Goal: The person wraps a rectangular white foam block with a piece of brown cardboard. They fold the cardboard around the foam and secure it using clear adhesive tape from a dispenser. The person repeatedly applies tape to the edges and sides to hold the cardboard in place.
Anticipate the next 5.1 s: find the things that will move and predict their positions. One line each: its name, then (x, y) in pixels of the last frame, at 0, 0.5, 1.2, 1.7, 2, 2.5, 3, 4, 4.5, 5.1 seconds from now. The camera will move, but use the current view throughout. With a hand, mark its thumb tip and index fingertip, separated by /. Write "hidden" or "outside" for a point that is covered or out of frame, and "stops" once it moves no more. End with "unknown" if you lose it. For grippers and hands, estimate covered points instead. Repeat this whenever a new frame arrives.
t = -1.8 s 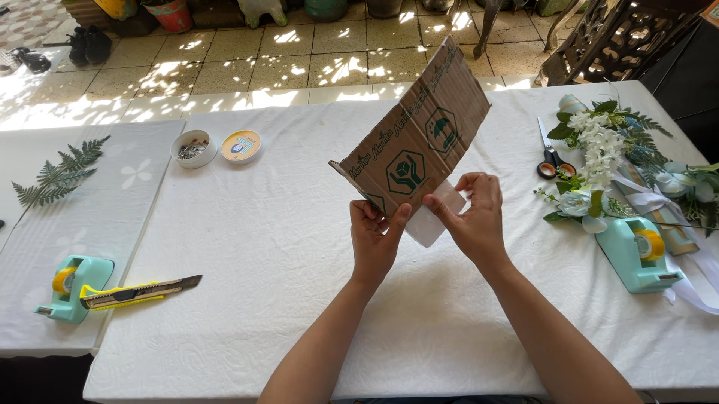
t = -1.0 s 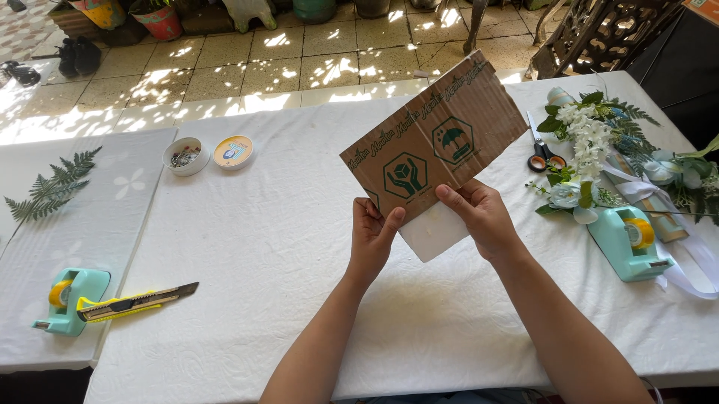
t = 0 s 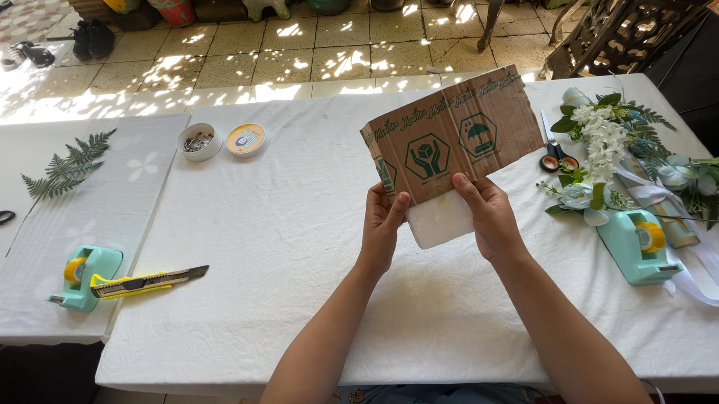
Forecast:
brown printed cardboard: (449, 137) (475, 137) (406, 141) (385, 144) (382, 144) (413, 174) (404, 190) (402, 169) (394, 173) (408, 200)
white foam block: (440, 221) (444, 219) (439, 219) (413, 223) (408, 226) (435, 249) (436, 261) (432, 234) (425, 243) (455, 237)
left hand: (403, 193)/(397, 180) (431, 207)/(395, 187) (397, 190)/(369, 178) (378, 186)/(372, 174) (374, 187)/(373, 170) (415, 208)/(395, 179) (433, 233)/(404, 181) (420, 207)/(396, 193) (421, 213)/(389, 191) (428, 220)/(387, 175)
right hand: (459, 176)/(454, 178) (437, 196)/(460, 185) (412, 231)/(468, 198) (406, 236)/(429, 243) (407, 262)/(433, 242) (443, 201)/(429, 186) (437, 217)/(447, 198) (419, 228)/(468, 165) (425, 234)/(444, 174) (438, 223)/(438, 198)

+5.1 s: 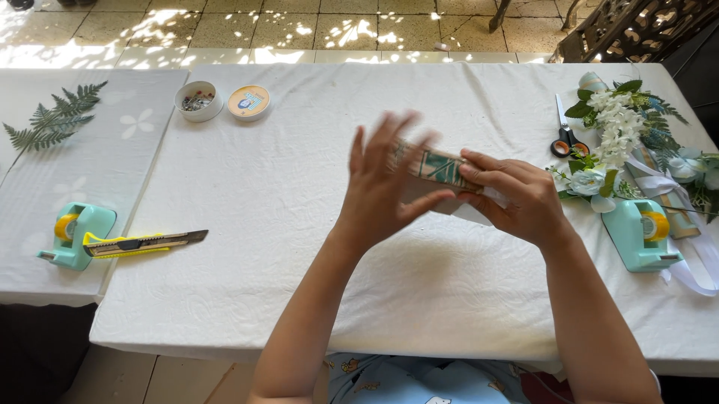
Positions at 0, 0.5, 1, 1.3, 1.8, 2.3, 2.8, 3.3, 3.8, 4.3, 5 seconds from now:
brown printed cardboard: (429, 166) (457, 185) (459, 185) (459, 182) (467, 184) stops
white foam block: (474, 206) (505, 193) (504, 192) (503, 195) (514, 191) stops
mint green tape dispenser: (640, 236) (640, 236) (640, 236) (640, 236) (640, 236) (640, 236) (640, 236) (643, 237) (647, 243) (629, 248) (629, 248)
yellow tape roll: (655, 226) (655, 226) (655, 226) (655, 226) (655, 226) (655, 226) (655, 226) (665, 232) (659, 233) (664, 238) (672, 236)
left hand: (448, 188)/(411, 137) (467, 198)/(471, 178) (465, 195)/(474, 183) (465, 197)/(472, 187) (462, 193)/(469, 193) (459, 192)/(466, 193) (458, 195)/(467, 194) stops
right hand: (458, 192)/(461, 166) (478, 198)/(487, 188) (476, 198)/(483, 191) (476, 199)/(486, 189) (652, 272)/(670, 251) outside outside/(633, 224) (670, 245)/(653, 211) (644, 220)/(636, 228) (650, 217)/(635, 225) (692, 219)/(679, 223)

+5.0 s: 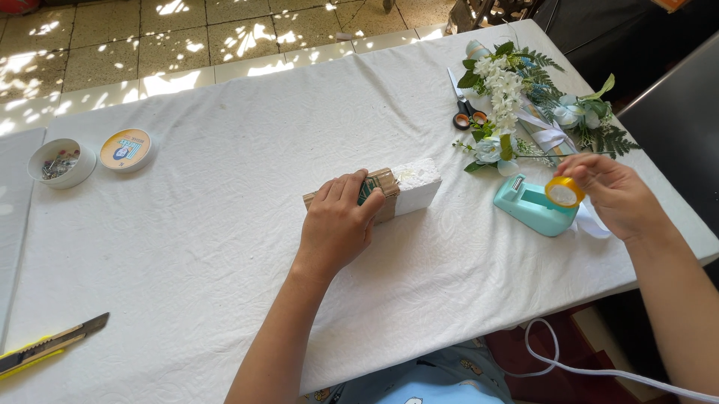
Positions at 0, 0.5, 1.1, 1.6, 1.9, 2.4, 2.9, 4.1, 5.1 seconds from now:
brown printed cardboard: (368, 192) (368, 191) (365, 185) (365, 185) (367, 185) (369, 184) (368, 183) (360, 182) (357, 178)
white foam block: (417, 185) (416, 184) (406, 168) (404, 166) (405, 166) (405, 164) (404, 165) (389, 123) (380, 106)
yellow tape roll: (564, 192) (565, 181) (417, 218) (400, 219) (397, 214) (395, 211) (394, 211) (411, 204) (421, 186)
left hand: (362, 206)/(372, 200) (365, 203)/(372, 199) (373, 193)/(377, 192) (377, 197)/(376, 194) (380, 196)/(374, 193) (378, 195)/(374, 193) (379, 193)/(378, 187) (353, 155)/(347, 143) (333, 142)/(331, 135)
right hand: (578, 170)/(569, 175) (579, 186)/(585, 159) (412, 197)/(406, 186) (393, 192)/(415, 188) (391, 187)/(413, 188) (390, 182)/(412, 186) (390, 183)/(411, 188) (408, 179)/(395, 189) (400, 165)/(392, 156)

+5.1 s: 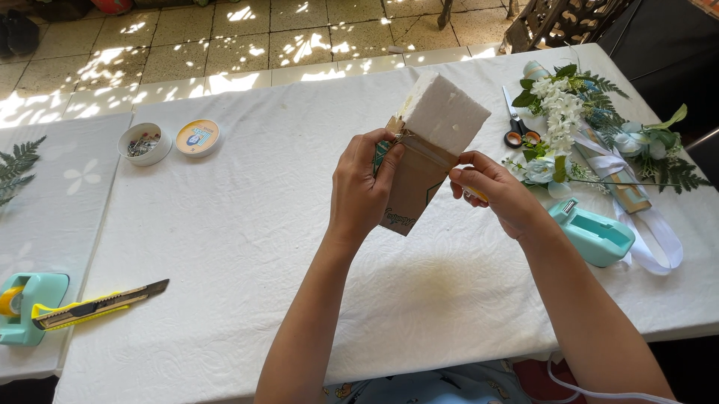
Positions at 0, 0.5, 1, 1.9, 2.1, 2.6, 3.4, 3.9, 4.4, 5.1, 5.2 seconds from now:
brown printed cardboard: (413, 180) (395, 172) (402, 165) (404, 165) (406, 164) (407, 165) (409, 165) (391, 178) (389, 175) (406, 188) (410, 192)
white foam block: (445, 114) (421, 114) (428, 145) (434, 150) (436, 150) (438, 150) (439, 150) (439, 152) (419, 111) (433, 112) (437, 115)
yellow tape roll: (475, 194) (503, 195) hidden hidden hidden (448, 203) (438, 199) (439, 201) (448, 190) (470, 163) (472, 168)
left hand: (396, 144)/(394, 137) (379, 144)/(376, 136) (414, 173)/(406, 166) (417, 175)/(404, 161) (416, 172)/(402, 163) (417, 175)/(403, 166) (424, 176)/(400, 166) (423, 169)/(408, 165) (385, 139)/(364, 148) (390, 146)/(375, 153) (391, 148)/(381, 156)
right hand: (453, 173)/(445, 165) (488, 180)/(473, 182) (440, 137)/(434, 146) (441, 182)/(431, 183) (438, 185)/(427, 187) (429, 183)/(421, 189) (420, 179)/(414, 186) (419, 181)/(413, 188) (426, 182)/(420, 183) (444, 170)/(431, 135) (449, 176)/(435, 139)

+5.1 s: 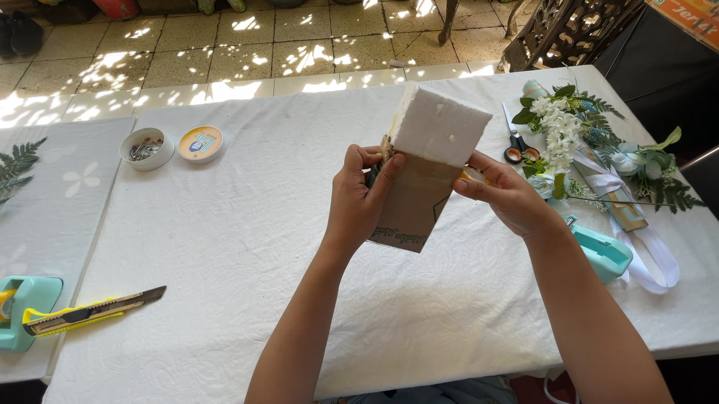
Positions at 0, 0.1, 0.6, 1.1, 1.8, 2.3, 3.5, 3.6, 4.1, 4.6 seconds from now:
brown printed cardboard: (411, 200) (415, 205) (427, 197) (430, 209) (404, 194) (396, 199) (420, 219) (419, 221) (417, 222) (413, 210)
white foam block: (439, 127) (443, 129) (441, 124) (426, 127) (370, 128) (363, 130) (393, 141) (392, 141) (397, 142) (390, 138)
yellow tape roll: (474, 177) (477, 182) (479, 186) (469, 189) (442, 163) (446, 176) (447, 174) (444, 175) (442, 185) (452, 192)
left hand: (397, 158)/(382, 165) (398, 160)/(386, 167) (393, 154)/(376, 128) (448, 179)/(392, 148) (394, 166)/(356, 151) (385, 168)/(348, 152) (387, 195)/(393, 154) (427, 212)/(399, 165) (417, 196)/(400, 168) (410, 193)/(391, 174)
right hand: (449, 184)/(437, 148) (454, 190)/(440, 152) (440, 190)/(459, 156) (429, 193)/(456, 152) (417, 189)/(418, 144) (421, 189)/(416, 176) (409, 195)/(431, 163) (406, 194)/(432, 163) (419, 207)/(433, 169) (427, 202)/(436, 182)

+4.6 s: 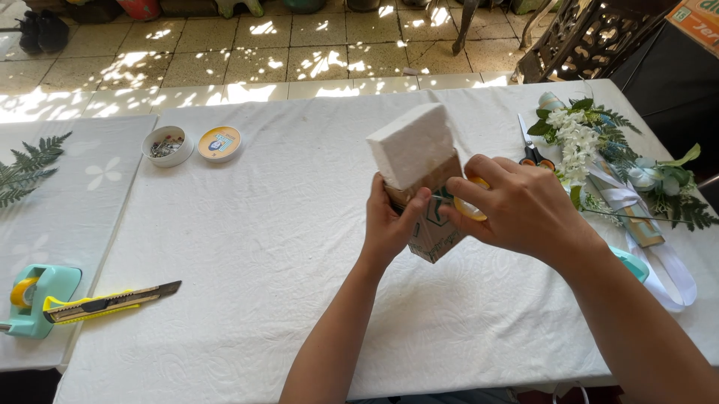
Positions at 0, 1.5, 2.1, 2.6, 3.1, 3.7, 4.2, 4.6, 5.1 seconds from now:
brown printed cardboard: (431, 215) (443, 226) (437, 248) (431, 256) (441, 239) (443, 240) (447, 248) (438, 262) (425, 250)
white foam block: (411, 144) (421, 158) (418, 170) (407, 176) (413, 162) (415, 166) (419, 171) (414, 176) (410, 171)
yellow tape roll: (472, 199) (492, 174) (500, 196) (492, 201) (472, 205) (482, 216) (492, 202) (475, 209) (465, 208)
left hand: (430, 198)/(411, 179) (422, 208)/(411, 174) (403, 216)/(423, 195) (393, 232)/(409, 187) (454, 204)/(395, 164) (438, 206)/(400, 165) (432, 207)/(411, 164) (425, 224)/(428, 176) (406, 215)/(427, 185)
right hand: (447, 207)/(456, 188) (470, 192)/(466, 186) (484, 217)/(467, 199) (464, 220)/(456, 209) (439, 218)/(453, 191) (460, 240)/(459, 204) (474, 218)/(460, 205) (446, 225)/(459, 217) (434, 230)/(456, 200)

